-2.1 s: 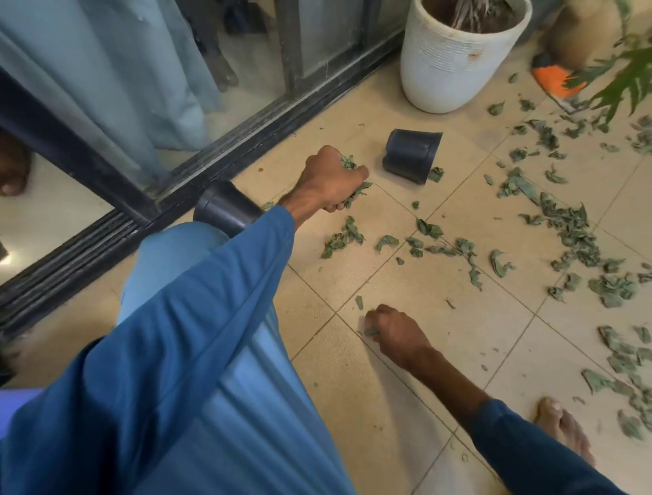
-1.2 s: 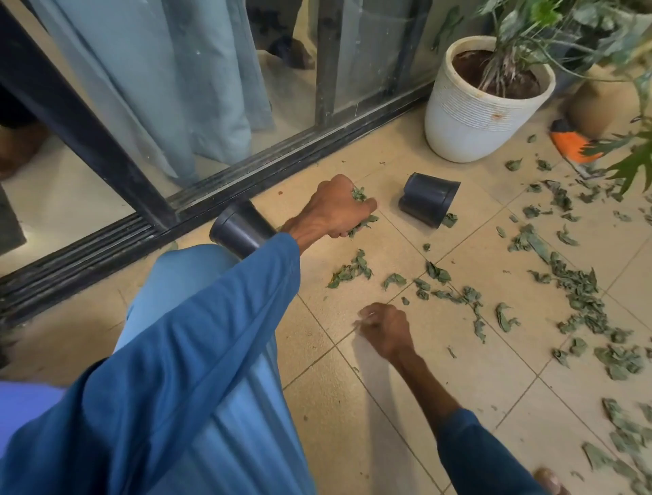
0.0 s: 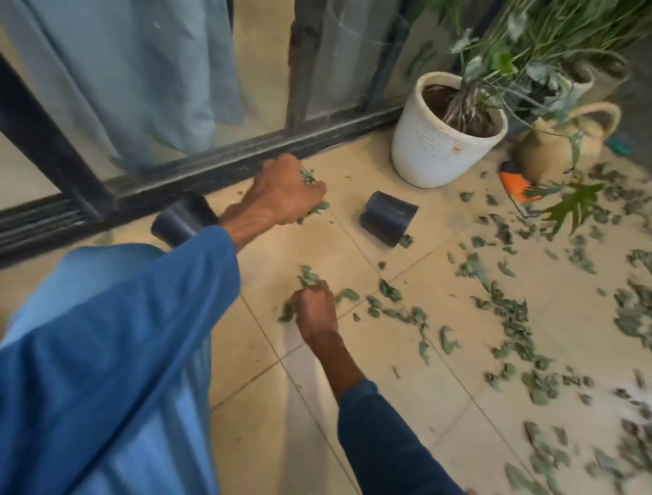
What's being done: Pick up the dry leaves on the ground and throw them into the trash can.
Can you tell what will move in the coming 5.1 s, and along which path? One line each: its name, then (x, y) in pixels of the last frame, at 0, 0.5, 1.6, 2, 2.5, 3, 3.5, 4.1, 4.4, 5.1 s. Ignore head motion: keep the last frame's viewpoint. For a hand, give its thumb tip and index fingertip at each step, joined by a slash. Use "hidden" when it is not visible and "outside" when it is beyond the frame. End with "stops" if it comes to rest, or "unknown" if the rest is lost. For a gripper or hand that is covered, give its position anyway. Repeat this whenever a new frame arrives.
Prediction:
handful of dry green leaves: (313, 192) (305, 202) (313, 231) (315, 235) (308, 223) (319, 234) (323, 223) (326, 228) (325, 224) (350, 243)
cluster of dry green leaves: (308, 277) (308, 277) (308, 277) (308, 277) (308, 277) (316, 251) (327, 216) hidden hidden hidden
left hand: (321, 184)/(301, 202) (313, 193)/(298, 212) (305, 206)/(315, 226) (313, 210)/(314, 231) (305, 200)/(305, 221) (320, 207)/(318, 228) (316, 198)/(316, 220) (324, 204)/(324, 224) (322, 202)/(322, 220) (357, 227)/(356, 238)
right hand: (301, 314)/(297, 309) (309, 310)/(296, 311) (322, 236)/(308, 214) (317, 229)/(315, 221) (333, 253)/(327, 246) (299, 293)/(294, 287) (326, 226)/(332, 215) (323, 222)/(334, 216) (327, 224)/(329, 214) (357, 242)/(366, 233)

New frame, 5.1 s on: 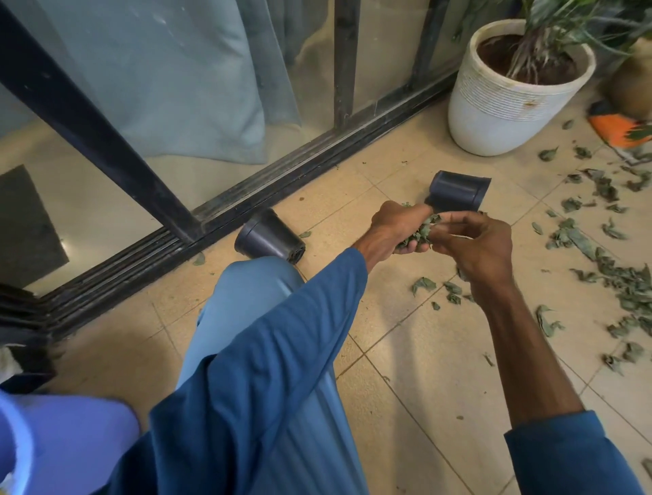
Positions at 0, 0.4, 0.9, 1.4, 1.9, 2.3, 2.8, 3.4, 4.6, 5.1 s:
small black plastic pot: (269, 238) (269, 238) (269, 238) (269, 238) (269, 238) (259, 243) (379, 219) (392, 218) stops
handful of dry green leaves: (422, 232) (432, 233) (429, 235) (396, 209) (302, 198) (244, 217) (289, 210) (245, 222) (179, 195) (157, 300)
left hand: (427, 214)/(427, 225) (429, 216)/(430, 228) (433, 221)/(436, 228) (396, 192)/(395, 201) (301, 187)/(308, 196) (244, 200)/(249, 215) (289, 200)/(292, 212) (243, 211)/(248, 225) (171, 180)/(182, 194) (146, 291)/(163, 294)
right hand: (430, 230)/(438, 220) (445, 228)/(444, 216) (438, 224)/(438, 221) (407, 205)/(404, 196) (330, 205)/(331, 199) (248, 262)/(279, 228) (361, 235)/(398, 210) (307, 249)/(296, 234) (258, 271)/(249, 271) (225, 250)/(217, 259)

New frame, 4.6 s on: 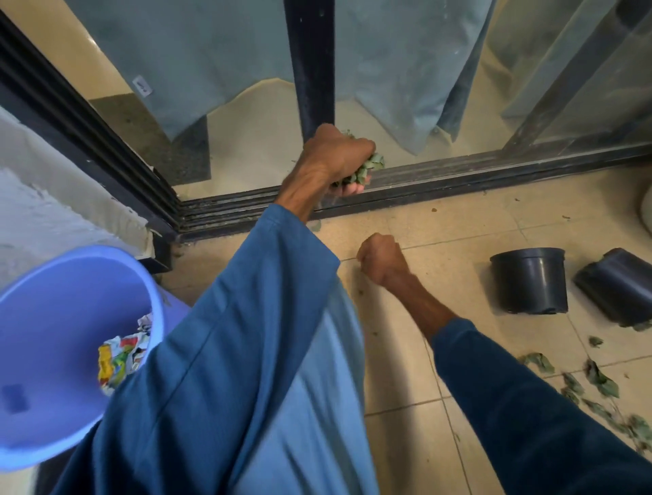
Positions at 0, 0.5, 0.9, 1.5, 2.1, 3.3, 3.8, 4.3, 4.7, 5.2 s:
handful of dry green leaves: (363, 169) (285, 253) (267, 277) (228, 260) (26, 325) hidden hidden hidden hidden hidden
left hand: (363, 152)/(366, 169) (279, 241)/(292, 250) (264, 263)/(274, 271) (229, 242)/(243, 264) (39, 295)/(47, 342) outside (626, 362)/(619, 359) (632, 368)/(615, 398) outside (627, 405)/(639, 422)
right hand: (370, 265)/(361, 260) (347, 230)/(337, 235) (321, 238)/(311, 228) (260, 247)/(251, 240) (88, 314)/(68, 320) outside (554, 408)/(553, 410) (632, 393)/(635, 389) outside outside/(577, 482)

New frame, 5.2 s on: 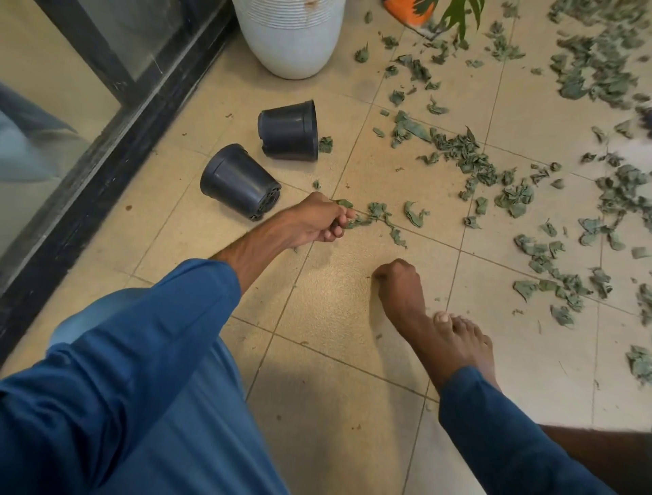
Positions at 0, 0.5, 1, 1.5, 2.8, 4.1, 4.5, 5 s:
small bunch of dry green leaves: hidden hidden (325, 219) (264, 225) hidden hidden hidden (304, 201)
crumpled dry green leaf: (326, 145) (326, 145) (326, 145) (326, 145) (326, 145) (326, 142) (338, 161) (308, 188)
left hand: (338, 216)/(350, 220) (344, 207)/(353, 219) (330, 207)/(338, 213) (269, 202)/(271, 210) (272, 172)/(286, 193) (278, 169)/(284, 191) (286, 177)/(288, 200) (298, 195)/(318, 199)
right hand: (384, 283)/(377, 279) (380, 242)/(379, 236) (349, 206)/(350, 200) (299, 246)/(297, 237) (312, 182)/(313, 182) (327, 148)/(330, 125) (343, 160)/(343, 157) (313, 186)/(310, 178)

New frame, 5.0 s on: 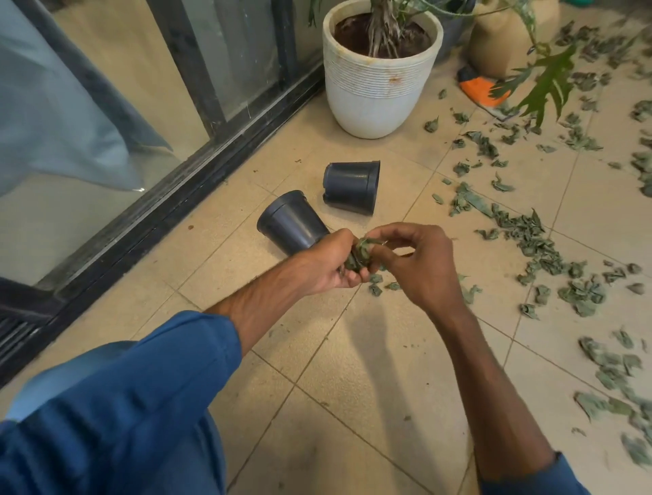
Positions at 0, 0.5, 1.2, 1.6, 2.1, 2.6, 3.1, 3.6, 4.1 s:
small bunch of dry green leaves: (357, 257) (349, 257) (346, 261) (352, 265) (350, 265) (358, 265) (360, 267) (370, 268) (369, 269)
dark curled dry leaf: (385, 263) (385, 263) (393, 249) hidden hidden hidden hidden hidden hidden
clump of curled dry leaves: (400, 285) (400, 285) (400, 285) (400, 285) (400, 285) (382, 285) (377, 313) (394, 294) (397, 319)
left hand: (352, 250)/(372, 258) (350, 244)/(359, 254) (353, 246)/(353, 256) (359, 252)/(360, 262) (358, 250)/(356, 261) (366, 251)/(364, 263) (368, 252)/(367, 263) (378, 255)/(376, 262) (378, 254)/(376, 264)
right hand: (371, 246)/(369, 238) (379, 248)/(373, 239) (389, 253)/(395, 244) (365, 281)/(361, 274) (396, 259)/(400, 254) (370, 295)/(375, 282) (388, 323)/(380, 316) (399, 298)/(394, 295) (399, 321)/(394, 321)

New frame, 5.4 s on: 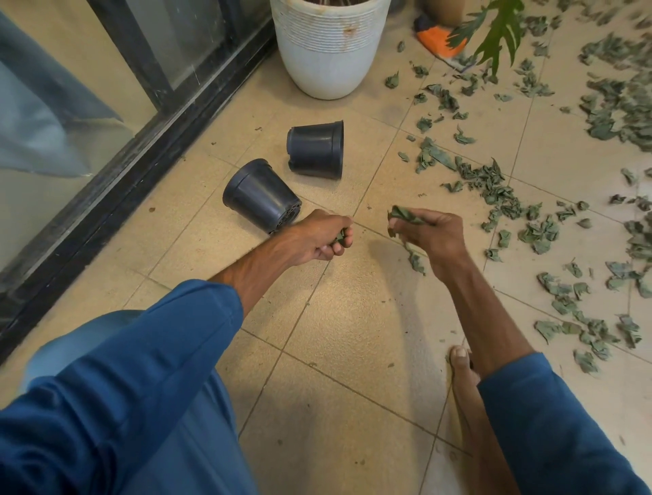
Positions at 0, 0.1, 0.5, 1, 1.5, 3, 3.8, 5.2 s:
small bunch of dry green leaves: (340, 237) (337, 239) (353, 234) (368, 227) (364, 235) (398, 238) (389, 246) (394, 239)
clump of curled dry leaves: (401, 216) (404, 204) (371, 217) (379, 226) hidden hidden hidden hidden
thin dry leaf with stem: (416, 262) (416, 262) (416, 262) (416, 262) (416, 262) (416, 262) (412, 248) hidden
left hand: (348, 224)/(349, 233) (347, 224)/(350, 235) (363, 189)/(383, 230) (366, 203)/(377, 226) (367, 220)/(380, 228) (408, 223)/(412, 235) (396, 233)/(398, 250) (408, 224)/(400, 238)
right hand: (394, 226)/(399, 213) (394, 214)/(397, 200) (361, 227)/(364, 214) (362, 235)/(357, 217) (378, 230)/(375, 221) (422, 271)/(428, 270) (421, 260)/(422, 253) (463, 239)/(458, 236)

